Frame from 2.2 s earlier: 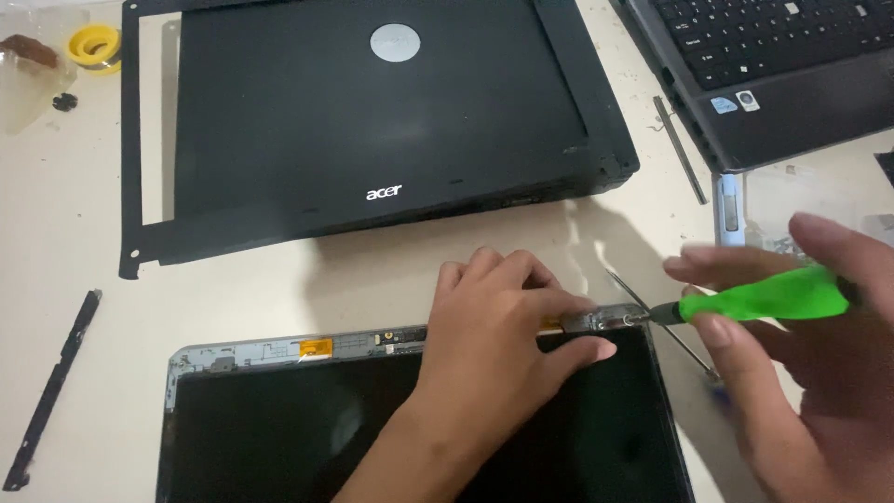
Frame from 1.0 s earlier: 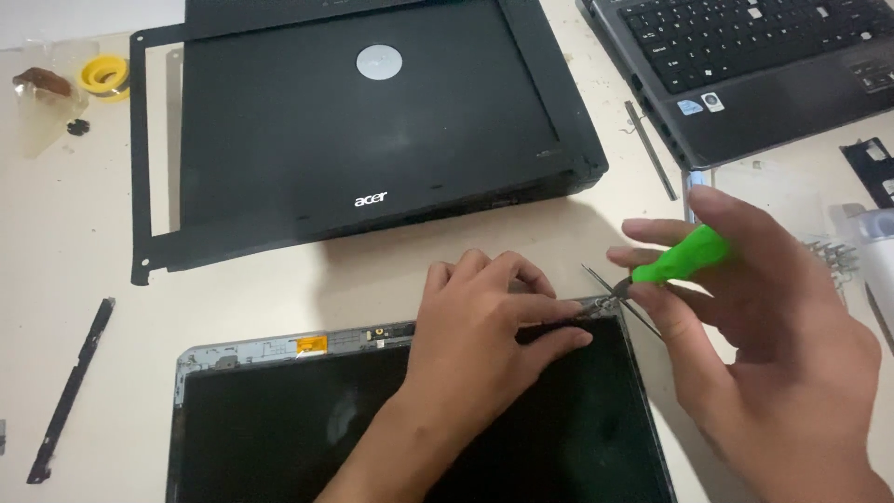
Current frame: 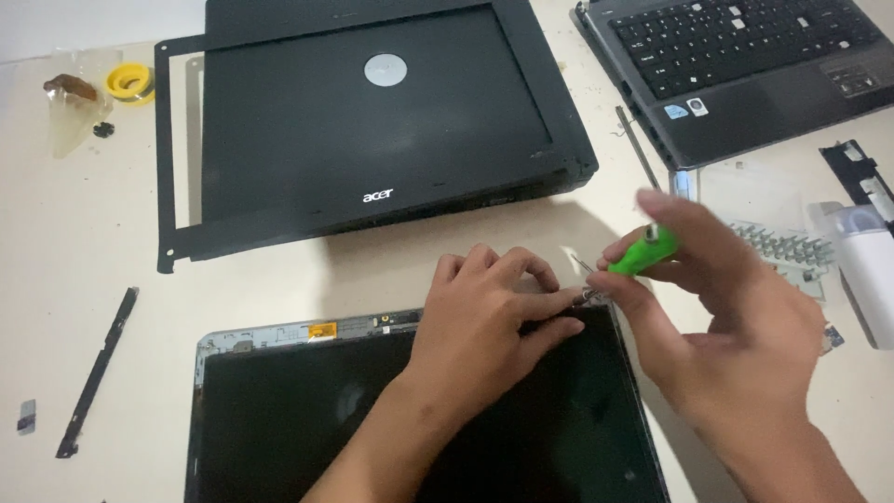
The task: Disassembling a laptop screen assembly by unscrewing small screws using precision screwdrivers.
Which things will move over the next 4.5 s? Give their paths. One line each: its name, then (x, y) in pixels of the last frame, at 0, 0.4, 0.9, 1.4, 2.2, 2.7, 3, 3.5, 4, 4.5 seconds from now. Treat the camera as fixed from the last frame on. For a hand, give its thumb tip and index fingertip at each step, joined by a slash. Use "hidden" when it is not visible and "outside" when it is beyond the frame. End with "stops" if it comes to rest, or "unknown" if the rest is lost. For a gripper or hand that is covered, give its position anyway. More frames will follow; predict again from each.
green-handled precision screwdriver: (637, 258) (657, 257) (670, 245) (670, 224) (651, 237) (646, 255) (678, 243) (641, 251) hidden hidden
left hand: (575, 325)/(584, 297) (586, 330)/(566, 250) (762, 287)/(712, 209) (701, 244)/(719, 206) (724, 250)/(744, 235) (746, 267)/(755, 253) (701, 256)/(770, 234) (670, 264)/(729, 245) (686, 270)/(737, 243) (700, 264)/(766, 268)
right hand: (604, 272)/(647, 200) (610, 277)/(680, 197) (627, 279)/(660, 235) (638, 280)/(620, 257) (632, 284)/(620, 259) (646, 290)/(634, 264) (645, 289)/(627, 280) (629, 302)/(607, 248) (624, 292)/(605, 237) (632, 297)/(615, 252)

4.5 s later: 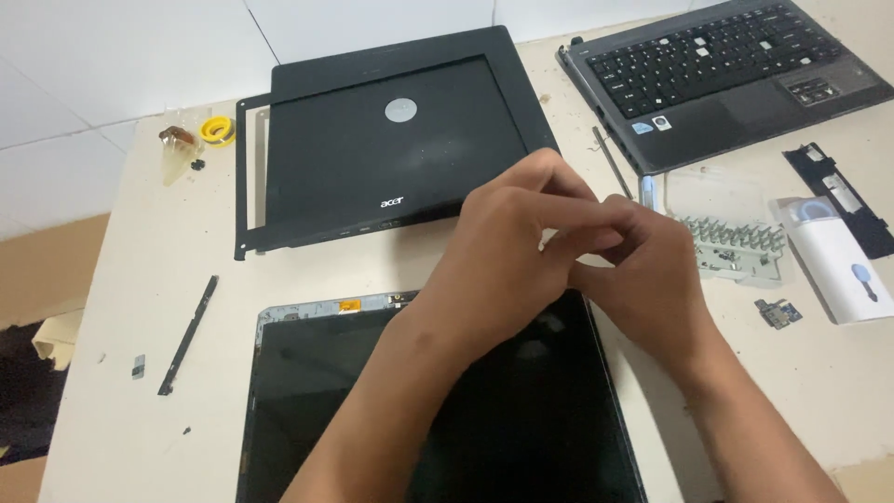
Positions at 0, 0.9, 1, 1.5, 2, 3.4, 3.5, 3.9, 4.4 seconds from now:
green-handled precision screwdriver: hidden (573, 217) (582, 235) (595, 219) (607, 214) outside outside outside outside
left hand: (597, 224)/(637, 222) (582, 225)/(614, 198) (569, 231)/(628, 206) (613, 228)/(648, 191) (535, 305)/(521, 271) (690, 240)/(695, 234) (688, 241)/(714, 231) (693, 242)/(725, 236) (724, 242)/(741, 240)
right hand: (580, 266)/(565, 231) (566, 258)/(566, 243) (564, 262)/(570, 224) (579, 257)/(569, 244) (579, 235)/(580, 212) outside outside outside outside

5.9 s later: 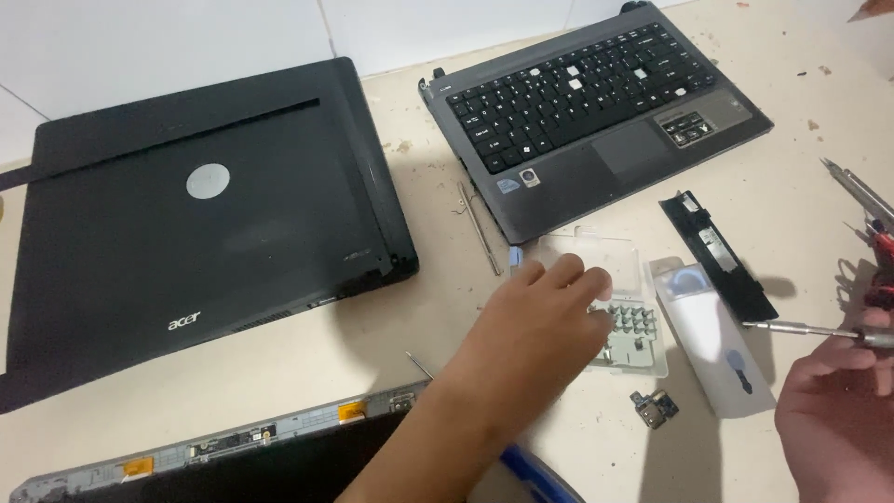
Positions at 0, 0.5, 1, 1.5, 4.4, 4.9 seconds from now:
left hand: (562, 341)/(590, 323) (576, 341)/(584, 331) (568, 341)/(569, 342) (567, 336)/(590, 319) (610, 316)/(626, 306) (598, 328)/(611, 332)

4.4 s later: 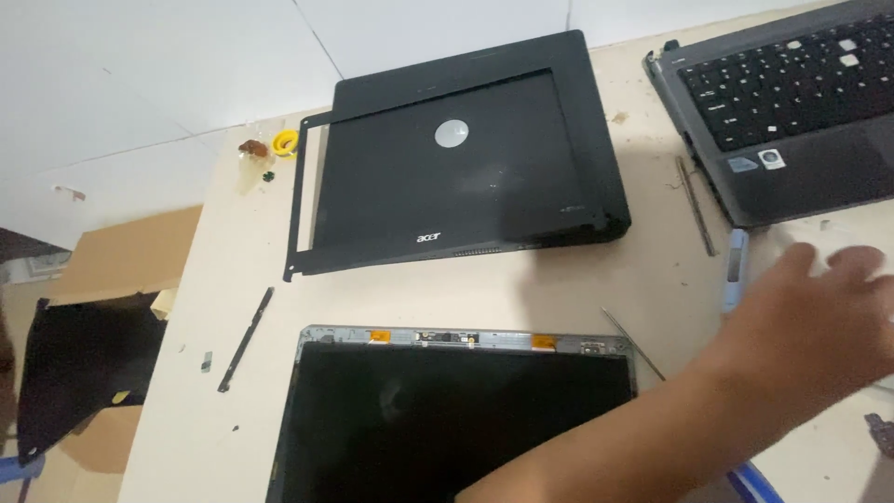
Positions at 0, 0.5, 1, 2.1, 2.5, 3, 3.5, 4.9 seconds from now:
green-handled precision screwdriver: hidden hidden (773, 371) (510, 399) (499, 403) (498, 404) (492, 410) (463, 450)
tiny screw: hidden hidden hidden (368, 453) (368, 454) (378, 450) (392, 442) hidden
left hand: (854, 332)/(884, 324) (840, 338)/(860, 345) outside (376, 461)/(339, 406) (376, 456)/(341, 417) (384, 454)/(360, 415) (387, 450)/(386, 404) (364, 449)/(333, 429)

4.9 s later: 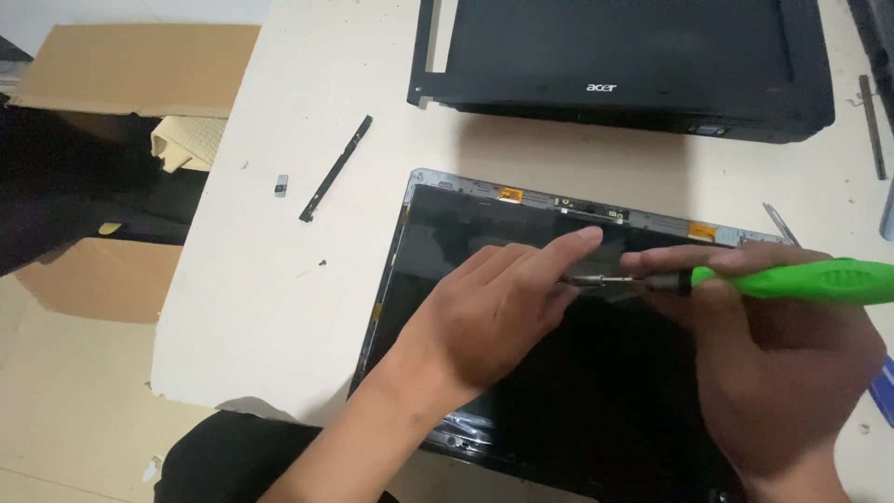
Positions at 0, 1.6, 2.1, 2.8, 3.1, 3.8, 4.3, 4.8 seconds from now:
green-handled precision screwdriver: (747, 282) (559, 123) (568, 150) (567, 135) (561, 116) (649, 335) (538, 331) (513, 340)
tiny screw: hidden (460, 172) (468, 196) (462, 185) (457, 167) (512, 372) (423, 388) (406, 397)
left hand: (565, 282)/(580, 237) (487, 265)/(456, 218) unknown
right hand: (694, 265)/(711, 266) (556, 115)/(550, 108) (562, 151)/(562, 143) (569, 127)/(560, 120) (567, 113)/(561, 107) (656, 328)/(652, 309) (539, 328)/(533, 313) (509, 332)/(504, 323)

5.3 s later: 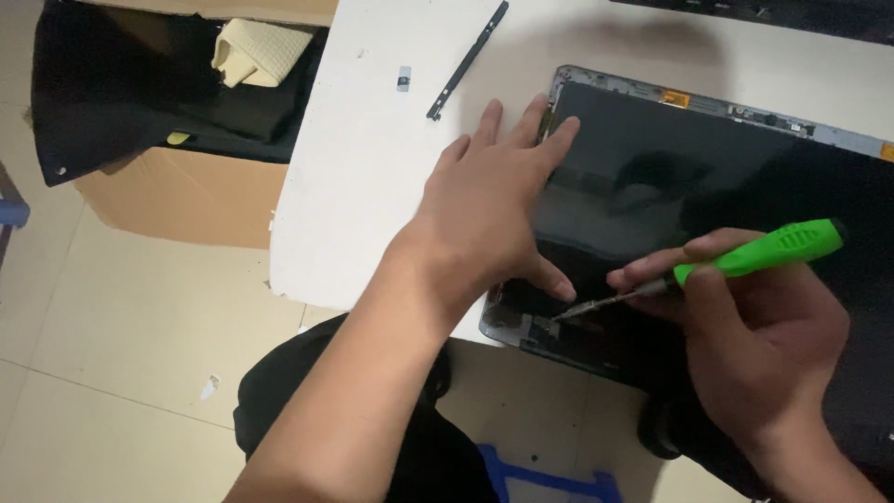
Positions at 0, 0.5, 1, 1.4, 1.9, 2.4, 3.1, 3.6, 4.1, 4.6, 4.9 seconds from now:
green-handled precision screwdriver: (704, 270) (703, 275) (703, 281) (704, 283) (717, 280) (688, 250) (686, 253) (686, 259) stops
right hand: (696, 260)/(688, 255) (692, 264)/(683, 260) (688, 272)/(681, 268) (682, 275)/(678, 268) (685, 278)/(685, 264) (691, 233)/(678, 227) (686, 242)/(679, 233) (682, 246)/(676, 239) (680, 251)/(674, 242) (675, 256)/(670, 247) (681, 252)/(676, 244)

